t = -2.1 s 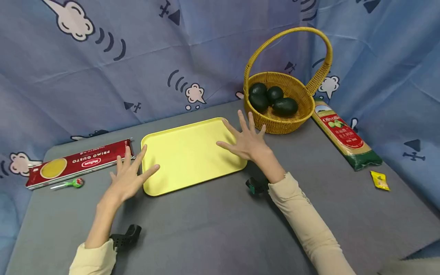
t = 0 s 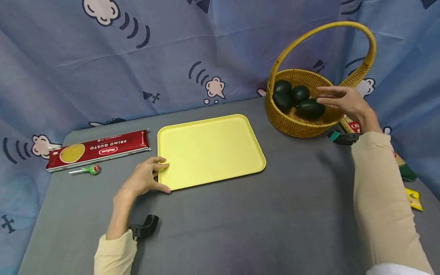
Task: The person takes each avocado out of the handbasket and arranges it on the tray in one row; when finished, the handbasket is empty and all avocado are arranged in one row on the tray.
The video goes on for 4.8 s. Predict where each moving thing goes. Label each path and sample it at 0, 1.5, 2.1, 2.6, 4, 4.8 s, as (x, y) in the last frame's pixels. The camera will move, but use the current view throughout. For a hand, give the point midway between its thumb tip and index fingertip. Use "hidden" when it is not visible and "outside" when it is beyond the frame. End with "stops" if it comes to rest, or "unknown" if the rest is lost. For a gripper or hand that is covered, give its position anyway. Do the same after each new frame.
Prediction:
dark green avocado: (311, 109) (307, 111) (300, 113) (299, 113) (307, 103) (285, 109)
right hand: (323, 96) (317, 105) (307, 109) (307, 110) (320, 99) (299, 107)

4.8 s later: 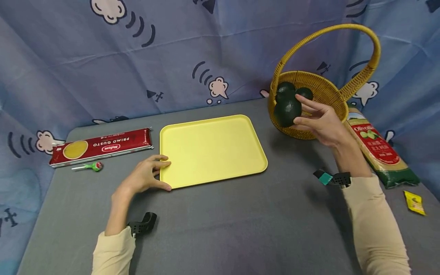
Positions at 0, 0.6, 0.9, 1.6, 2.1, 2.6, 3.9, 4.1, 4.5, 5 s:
dark green avocado: (288, 110) (252, 127) (239, 128) (220, 129) (212, 128) (200, 128) (173, 129) (170, 129) (166, 128) (167, 127)
right hand: (302, 108) (265, 126) (251, 126) (231, 127) (223, 125) (211, 125) (183, 126) (181, 126) stops

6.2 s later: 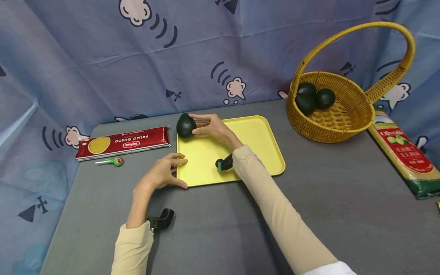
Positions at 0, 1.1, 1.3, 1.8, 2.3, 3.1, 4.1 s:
right hand: (199, 124) (236, 118) (249, 114) (303, 105) (332, 99) (319, 105) (313, 103)

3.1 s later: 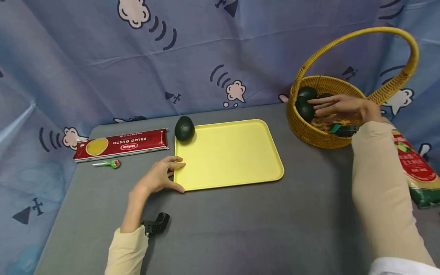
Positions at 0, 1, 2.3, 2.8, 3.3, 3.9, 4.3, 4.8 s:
dark green avocado: (305, 110) (306, 109) (315, 116) (321, 118) (324, 116) (328, 111) (316, 116) (286, 124)
right hand: (320, 109) (313, 107) (323, 110) (331, 111) (337, 109) (344, 108) (333, 113) (300, 121)

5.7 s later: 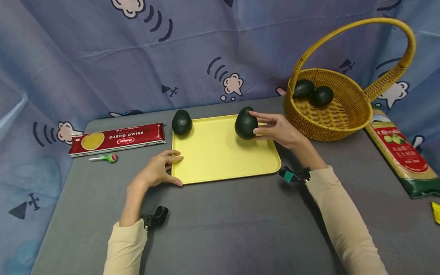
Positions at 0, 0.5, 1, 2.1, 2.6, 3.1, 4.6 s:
dark green avocado: (246, 124) (233, 123) (225, 122) (211, 120) (204, 121) stops
right hand: (258, 122) (244, 120) (237, 119) (222, 119) (215, 119) (212, 116) (250, 109)

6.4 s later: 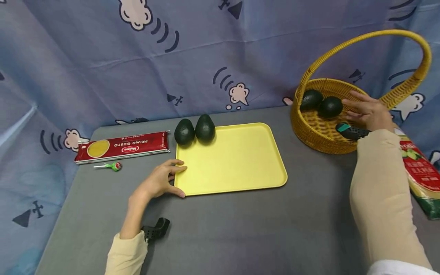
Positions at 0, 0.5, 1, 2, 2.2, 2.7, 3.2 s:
dark green avocado: (330, 107) (329, 108) (335, 111) (341, 111) (339, 111) (337, 110) (315, 110)
right hand: (349, 98) (342, 108) (344, 108) (352, 106) (352, 106) (350, 106) (331, 109)

